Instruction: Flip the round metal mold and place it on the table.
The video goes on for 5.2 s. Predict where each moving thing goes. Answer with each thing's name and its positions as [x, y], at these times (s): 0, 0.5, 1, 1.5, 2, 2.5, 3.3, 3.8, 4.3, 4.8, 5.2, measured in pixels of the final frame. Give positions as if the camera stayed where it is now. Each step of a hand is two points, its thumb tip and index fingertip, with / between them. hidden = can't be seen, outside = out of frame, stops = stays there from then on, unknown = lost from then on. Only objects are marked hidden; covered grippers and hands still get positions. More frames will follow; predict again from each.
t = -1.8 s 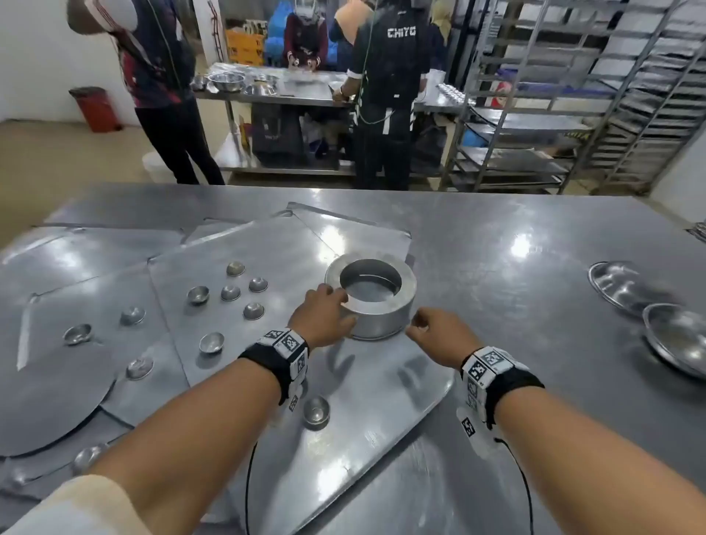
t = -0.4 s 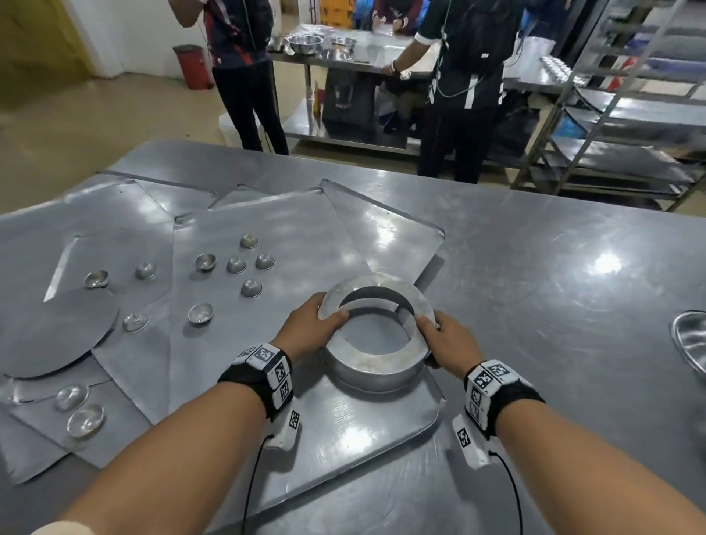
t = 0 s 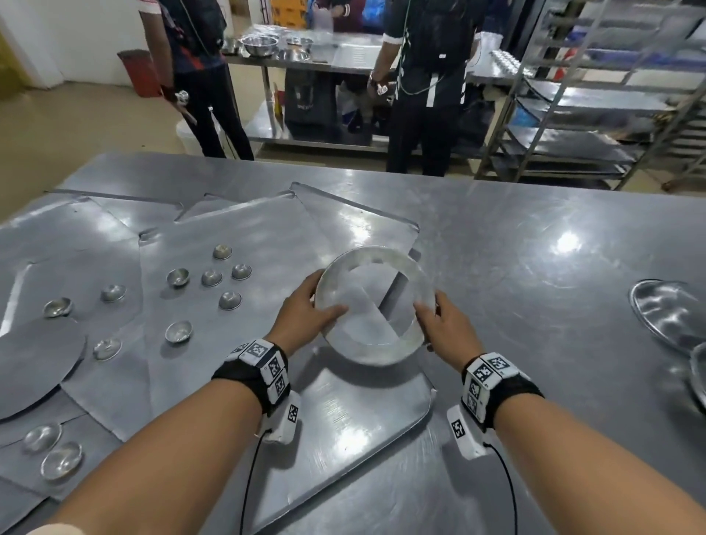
round metal mold: [374, 306] [365, 294] [366, 315] [365, 324] [365, 330] [360, 325] stops
flat round metal disc: [24, 367] [24, 367] [24, 367] [24, 367] [24, 367] [24, 367] [24, 367] [19, 367] [11, 376] outside outside
left hand: [347, 306]/[333, 270] [321, 268]/[313, 268] [317, 271]/[319, 280] [326, 303]/[326, 292] [311, 317]/[298, 296] [150, 327]/[149, 326] outside outside outside outside outside
right hand: [415, 299]/[417, 289] [427, 278]/[418, 293] [419, 282]/[408, 295] [404, 328]/[402, 315] [400, 318]/[412, 303] [211, 298]/[218, 297] [51, 372]/[73, 362] [55, 360]/[89, 343] [56, 363]/[83, 351] [48, 325]/[54, 329] [52, 300]/[55, 311]

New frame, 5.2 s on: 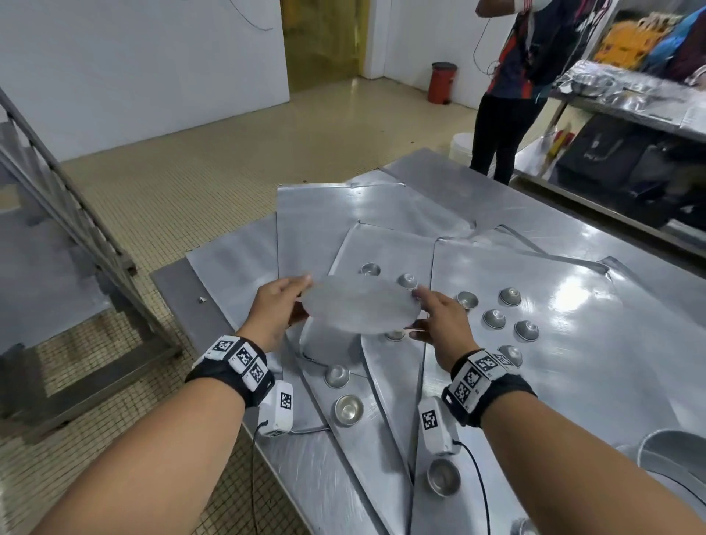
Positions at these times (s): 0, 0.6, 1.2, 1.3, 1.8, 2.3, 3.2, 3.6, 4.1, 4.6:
round metal mold: [673, 466] [673, 466] [673, 466] [673, 466] [673, 466] [673, 466] [657, 502] [695, 519] outside outside
flat round metal disc: [361, 303] [423, 330] outside outside outside outside outside outside outside outside
left hand: [308, 275]/[313, 285] [375, 314]/[374, 293] [659, 435]/[651, 401] [696, 458]/[690, 424] outside [691, 472]/[688, 448] [651, 489]/[652, 445] [668, 494]/[698, 452] outside outside
right hand: [421, 289]/[411, 295] [484, 344]/[484, 315] outside outside outside outside outside outside outside outside

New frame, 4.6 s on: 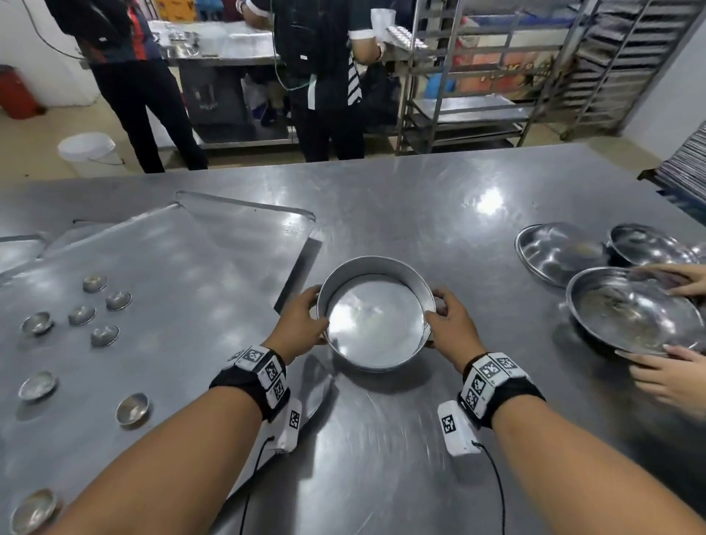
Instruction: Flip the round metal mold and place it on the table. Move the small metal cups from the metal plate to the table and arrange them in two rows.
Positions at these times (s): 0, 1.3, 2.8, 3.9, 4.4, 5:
round metal mold: [376, 313] [380, 280] stops
flat round metal disc: [375, 321] [377, 287] stops
small metal cup: [33, 512] [33, 512] hidden [62, 483] [152, 418] [301, 404]
small metal cup: [151, 460] [151, 460] [151, 460] [153, 445] [210, 403] [341, 381]
left hand: [324, 322]/[334, 288] [340, 276]/[337, 265] [70, 450]/[61, 449] [69, 494]/[57, 470] [156, 433]/[150, 410] [298, 424]/[300, 403]
right hand: [427, 316]/[421, 291] [421, 269]/[418, 263] [164, 383]/[174, 380] [141, 468]/[144, 430] [193, 424]/[204, 392] [323, 396]/[336, 364]

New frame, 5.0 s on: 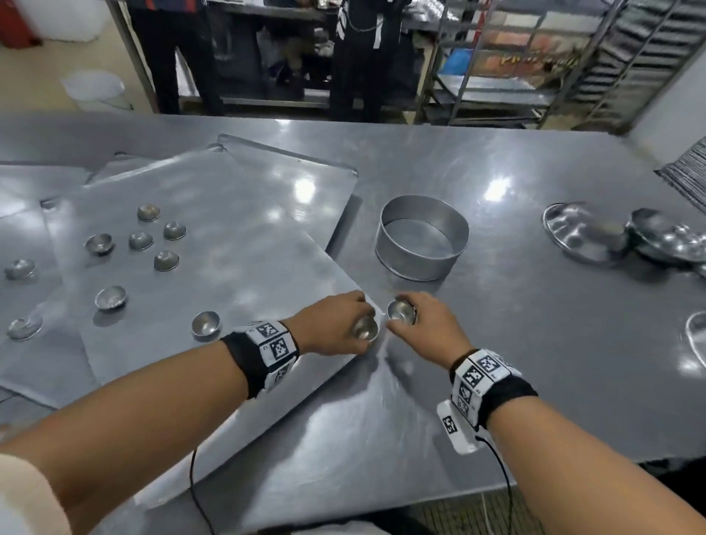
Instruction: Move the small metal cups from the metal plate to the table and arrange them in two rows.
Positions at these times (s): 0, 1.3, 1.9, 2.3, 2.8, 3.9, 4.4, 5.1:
small metal cup: [366, 328] [419, 296] [418, 282] [423, 280] [421, 281] hidden [419, 281] [419, 281]
small metal cup: [402, 312] [447, 292] [442, 284] stops
small metal cup: outside outside outside outside outside outside outside [2, 427]
left hand: [368, 342]/[366, 327] [427, 305]/[413, 291] [426, 292]/[414, 272] [433, 289]/[416, 275] [431, 286]/[416, 277] [348, 278]/[331, 276] [131, 365]/[111, 364] [27, 436]/outside
right hand: [388, 322]/[396, 298] [444, 302]/[444, 289] [438, 293]/[439, 278] [440, 291]/[444, 275] [442, 287]/[442, 276] [376, 271]/[374, 264] [219, 322]/[224, 308] [200, 333]/[192, 313]

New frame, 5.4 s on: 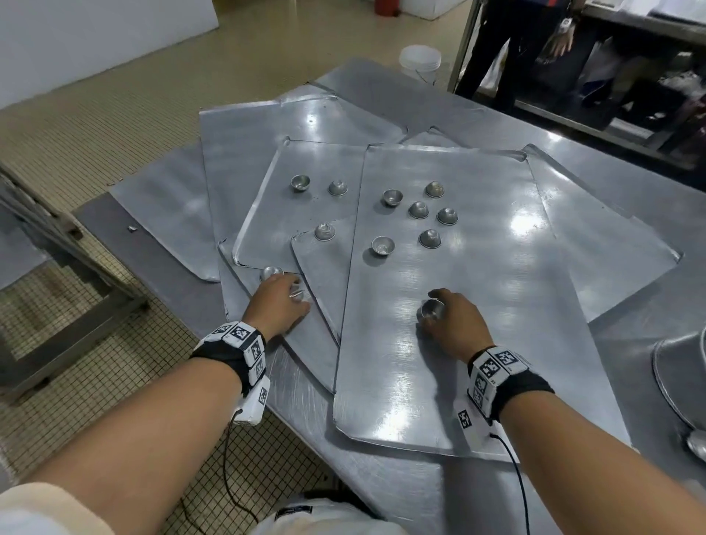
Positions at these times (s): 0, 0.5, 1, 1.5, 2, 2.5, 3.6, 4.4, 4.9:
small metal cup: [431, 310] [423, 310] [427, 324] [554, 367] outside outside outside outside outside
small metal cup: [296, 291] [296, 300] [326, 294] [470, 333] [659, 441] outside outside outside outside
left hand: [308, 304]/[299, 283] [313, 311]/[298, 285] [341, 306]/[334, 282] [478, 353]/[470, 318] [663, 463]/[647, 423] outside outside/[689, 468] outside outside
right hand: [427, 316]/[430, 295] [416, 319]/[422, 294] [419, 333]/[425, 318] [537, 376]/[547, 352] [702, 494]/outside outside outside outside outside

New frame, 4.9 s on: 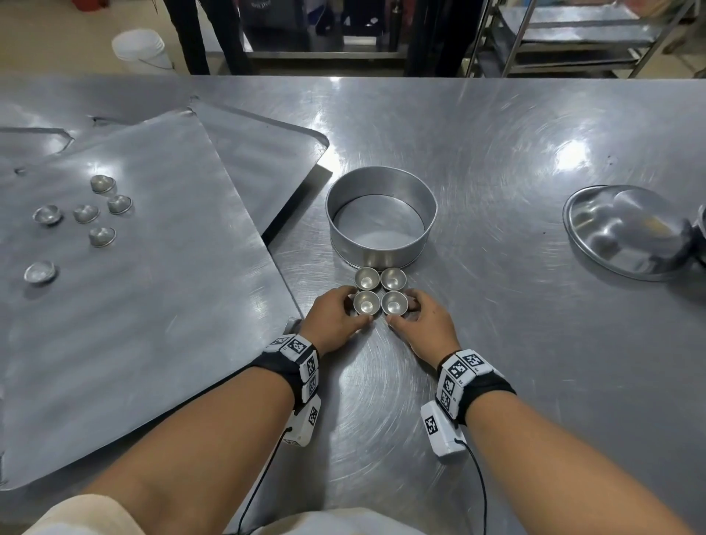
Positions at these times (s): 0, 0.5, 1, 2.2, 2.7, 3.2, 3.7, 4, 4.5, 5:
small metal cup: outside outside outside outside outside outside outside outside outside [142, 319]
small metal cup: [40, 272] [40, 272] [40, 272] [37, 273] [52, 274] [53, 273] [50, 279] [47, 287] [54, 297] [204, 303]
left hand: [371, 316]/[364, 299] [358, 301]/[343, 285] [112, 316]/[108, 320] outside outside outside outside outside outside [152, 333]/[146, 305]
right hand: [388, 317]/[401, 294] [379, 281]/[386, 281] [140, 296]/[162, 285] [15, 291]/[31, 254] [42, 283]/[47, 261] [31, 295]/[42, 259] [30, 291]/[38, 266] [23, 300]/[39, 280] [20, 320]/[43, 290] [175, 324]/[194, 289]

